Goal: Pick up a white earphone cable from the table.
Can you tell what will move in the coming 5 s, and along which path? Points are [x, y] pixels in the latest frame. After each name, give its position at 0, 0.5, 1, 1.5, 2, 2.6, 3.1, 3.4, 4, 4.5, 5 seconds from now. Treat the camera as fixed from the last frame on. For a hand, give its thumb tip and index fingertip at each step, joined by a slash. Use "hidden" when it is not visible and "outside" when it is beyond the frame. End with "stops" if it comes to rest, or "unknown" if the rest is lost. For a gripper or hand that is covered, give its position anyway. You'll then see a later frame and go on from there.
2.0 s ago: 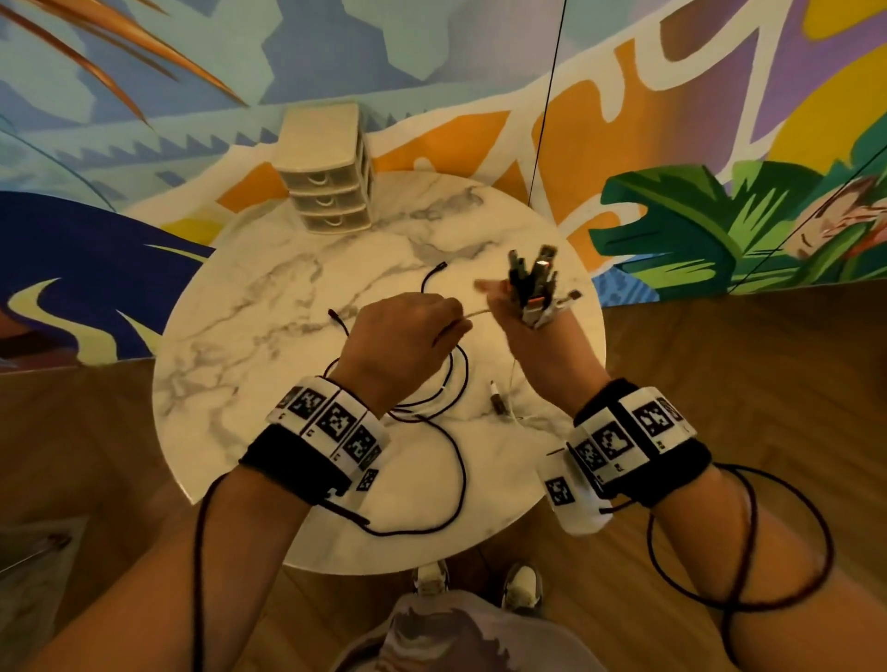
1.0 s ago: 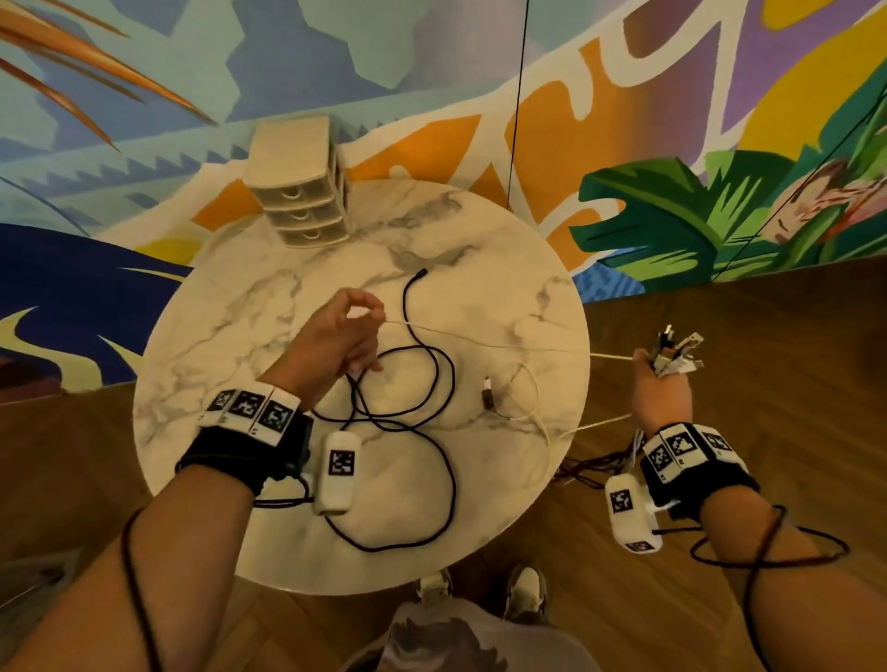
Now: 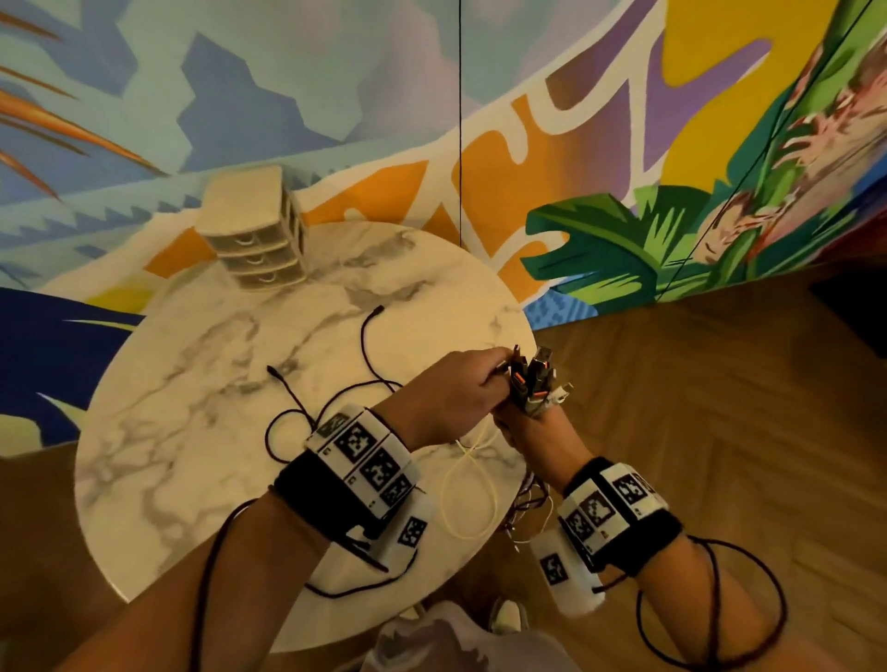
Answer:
bundle of assorted cables: [532, 387] [540, 389] [535, 495] [535, 489] [572, 382] [601, 379] [645, 371] [699, 373] [744, 354] [878, 381] [863, 391]
white cable: [471, 478] [473, 487] hidden hidden hidden hidden [483, 441] [462, 457] [612, 395] [685, 451] [681, 399]
left hand: [504, 371]/[521, 373] [531, 358]/[536, 340] [603, 382]/[585, 349] [599, 351]/[581, 325] [536, 367]/[550, 324] [591, 375]/[599, 341] [469, 476]/[477, 458] [422, 386]/[417, 405] [498, 426]/[484, 442] [622, 417]/[629, 462] [703, 295]/[733, 347]
right hand: [492, 401]/[499, 412] [497, 386]/[489, 410] [509, 388]/[501, 385] [550, 375]/[531, 374] [533, 386]/[532, 398] [562, 382]/[564, 385] [589, 359]/[605, 388] [644, 356]/[657, 375] [695, 334]/[665, 347] [818, 339]/[780, 353] [801, 348]/[770, 361]

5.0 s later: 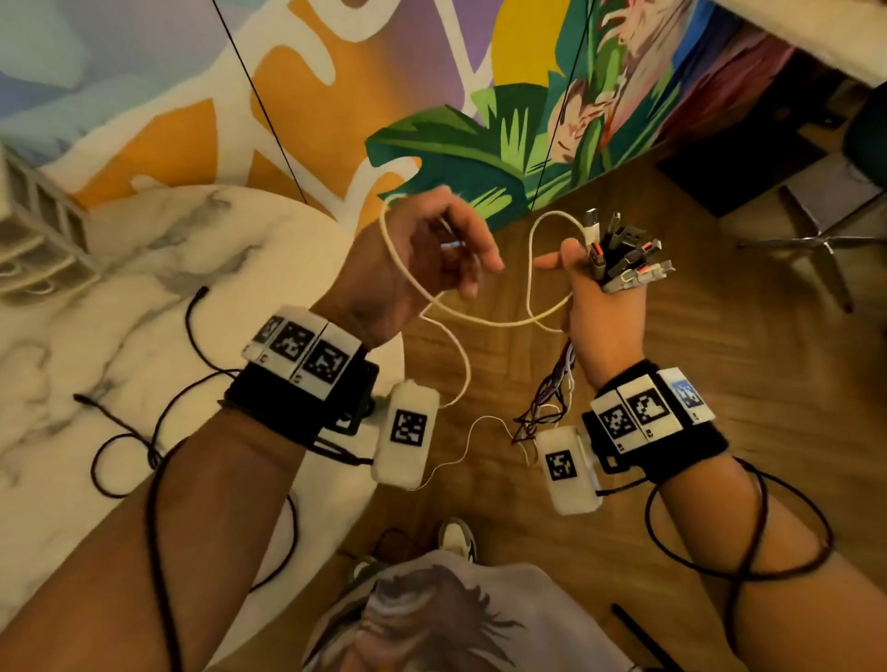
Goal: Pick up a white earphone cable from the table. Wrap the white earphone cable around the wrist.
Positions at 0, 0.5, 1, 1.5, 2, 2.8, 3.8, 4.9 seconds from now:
bundle of assorted cables: [621, 262] [608, 272] [622, 266] [675, 190] [693, 224] [646, 229] [495, 295] [534, 280]
white cable: [464, 316] [540, 323] [478, 378] [556, 307] [453, 260] [537, 364] hidden hidden
left hand: [450, 198]/[484, 250] [530, 367]/[525, 317] [432, 440]/[420, 416] [559, 346]/[562, 320] [369, 246]/[368, 257] [561, 329]/[557, 292] [569, 122]/[522, 163] [569, 140]/[553, 173]
right hand: [569, 232]/[542, 253] [560, 251]/[538, 265] [572, 250]/[567, 273] [595, 180]/[614, 234] [622, 210]/[639, 247] [573, 217]/[587, 263] [548, 409]/[557, 425] [520, 395]/[527, 409]

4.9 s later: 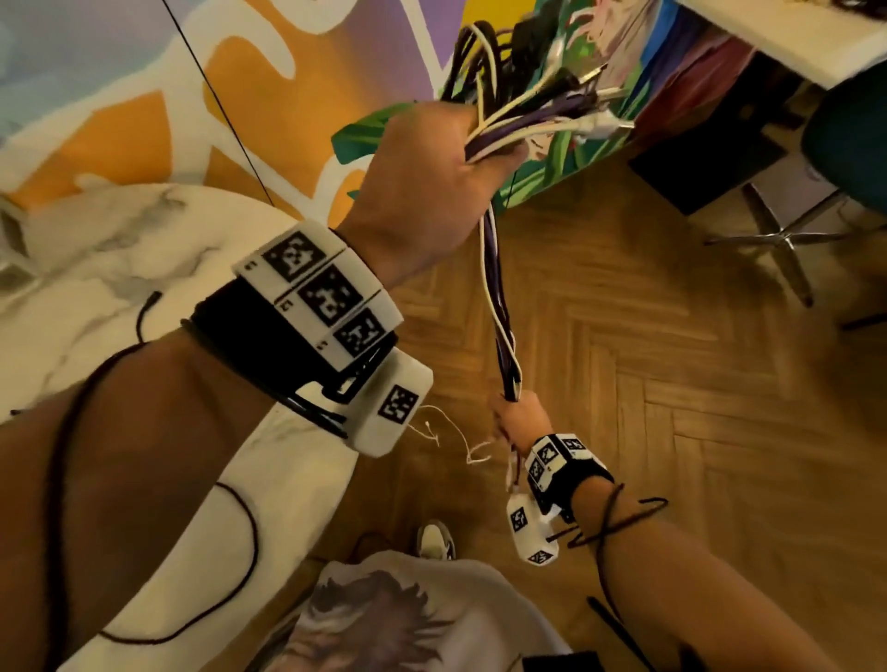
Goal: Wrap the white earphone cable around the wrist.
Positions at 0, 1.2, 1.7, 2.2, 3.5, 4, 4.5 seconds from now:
bundle of assorted cables: [495, 284] [480, 241] [449, 327] [491, 260] [338, 400] [265, 425] [287, 409]
black cable: hidden hidden hidden hidden [138, 490] [149, 452] [197, 475]
left hand: [518, 142]/[502, 177] [461, 228]/[445, 247] [473, 230]/[451, 250] [479, 337]/[474, 306] [153, 531]/[178, 492] [213, 494]/[232, 483] [102, 501]/[76, 499]
right hand: [488, 400]/[495, 414] [471, 285]/[471, 309] [482, 377]/[477, 361] [435, 271]/[452, 308] [301, 414]/[318, 443] [227, 444]/[258, 481] [253, 420]/[265, 461]

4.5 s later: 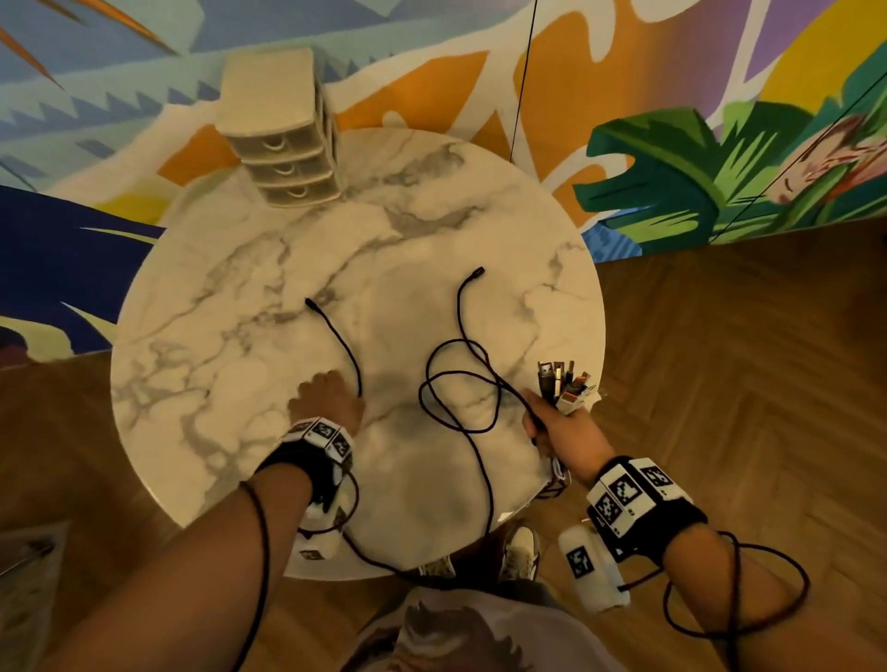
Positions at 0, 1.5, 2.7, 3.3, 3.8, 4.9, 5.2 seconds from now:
bundle of assorted cables: [565, 391] [589, 326] [780, 295] [842, 348] outside outside outside
black cable: [468, 416] [517, 418] [491, 415] [587, 387] [720, 389] [711, 429] [698, 464]
left hand: [359, 397]/[337, 386] [538, 290]/[540, 306] [403, 441]/[412, 431] [562, 398]/[562, 396] [655, 322]/[646, 330] [678, 381]/[662, 403] [648, 409]/[656, 405]
right hand: [526, 387]/[532, 430] [537, 331]/[541, 367] [711, 258]/[710, 321] [764, 313]/[773, 380] outside outside outside

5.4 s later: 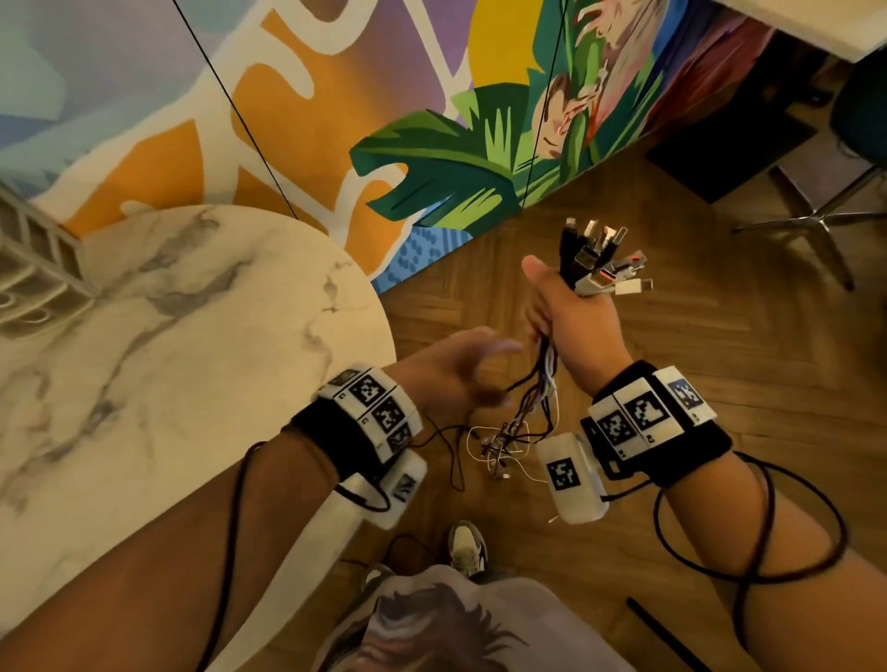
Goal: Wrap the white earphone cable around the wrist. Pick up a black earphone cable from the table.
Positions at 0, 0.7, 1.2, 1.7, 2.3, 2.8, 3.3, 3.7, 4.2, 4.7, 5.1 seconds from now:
bundle of assorted cables: [596, 266] [453, 232] [375, 321] [356, 300] [373, 272] [364, 284] [343, 261] [354, 291] [361, 277] [322, 348] [309, 365]
black cable: [446, 436] [437, 385] [390, 442] hidden hidden hidden hidden hidden hidden hidden hidden
left hand: [512, 401]/[527, 350] [481, 249]/[478, 283] [382, 193]/[366, 248] [284, 186]/[283, 231] [398, 287]/[380, 310] [302, 183]/[295, 221] [214, 120]/[228, 165] [279, 185]/[285, 223] [345, 271]/[346, 302] [220, 213]/[192, 261] [281, 256]/[244, 310]
right hand: [526, 259]/[545, 311] [438, 288]/[429, 310] [385, 361]/[415, 373] [438, 369]/[452, 381] [358, 345]/[351, 342] [434, 386]/[447, 388] [471, 380]/[481, 395] [478, 428]/[490, 406] [357, 321]/[349, 323] [447, 416]/[465, 399] [311, 378]/[332, 399]

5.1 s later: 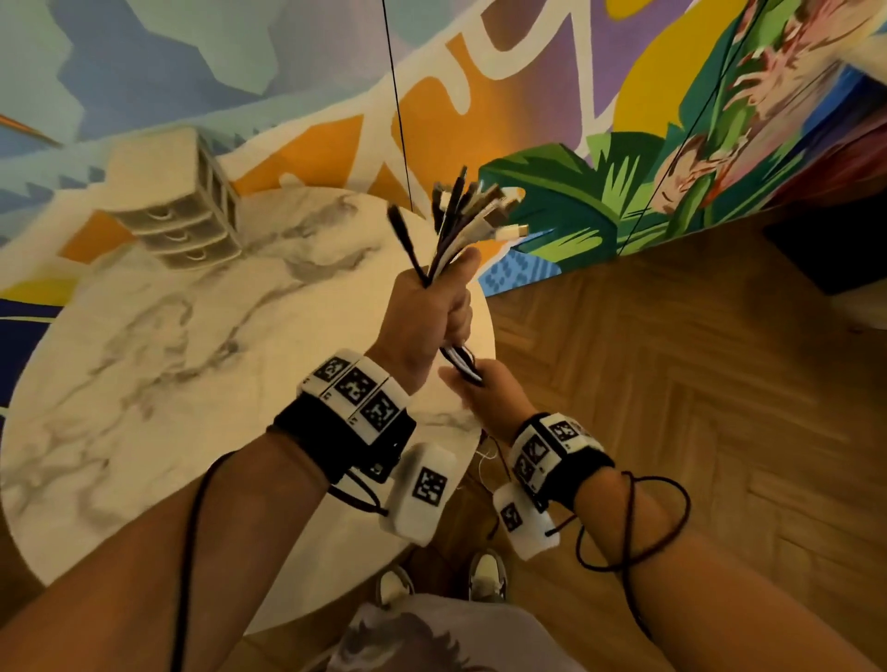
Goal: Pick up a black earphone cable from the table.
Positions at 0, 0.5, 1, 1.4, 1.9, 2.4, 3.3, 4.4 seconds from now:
bundle of assorted cables: [457, 358] [377, 382] [365, 421] [356, 434] [318, 366] [350, 449] [298, 335] [291, 337]
left hand: [476, 255]/[438, 295] [398, 299]/[384, 316] [357, 349]/[366, 366] [344, 359]/[349, 372] [359, 365]/[339, 391] [361, 377]/[348, 331] [288, 218]/[265, 248] [201, 235]/[186, 281]
right hand: [439, 369]/[456, 394] [418, 320]/[398, 296] [282, 276]/[293, 306] [250, 308]/[290, 351] [204, 248]/[216, 285] [250, 327]/[275, 357] [290, 362]/[291, 347] [297, 360]/[332, 387]

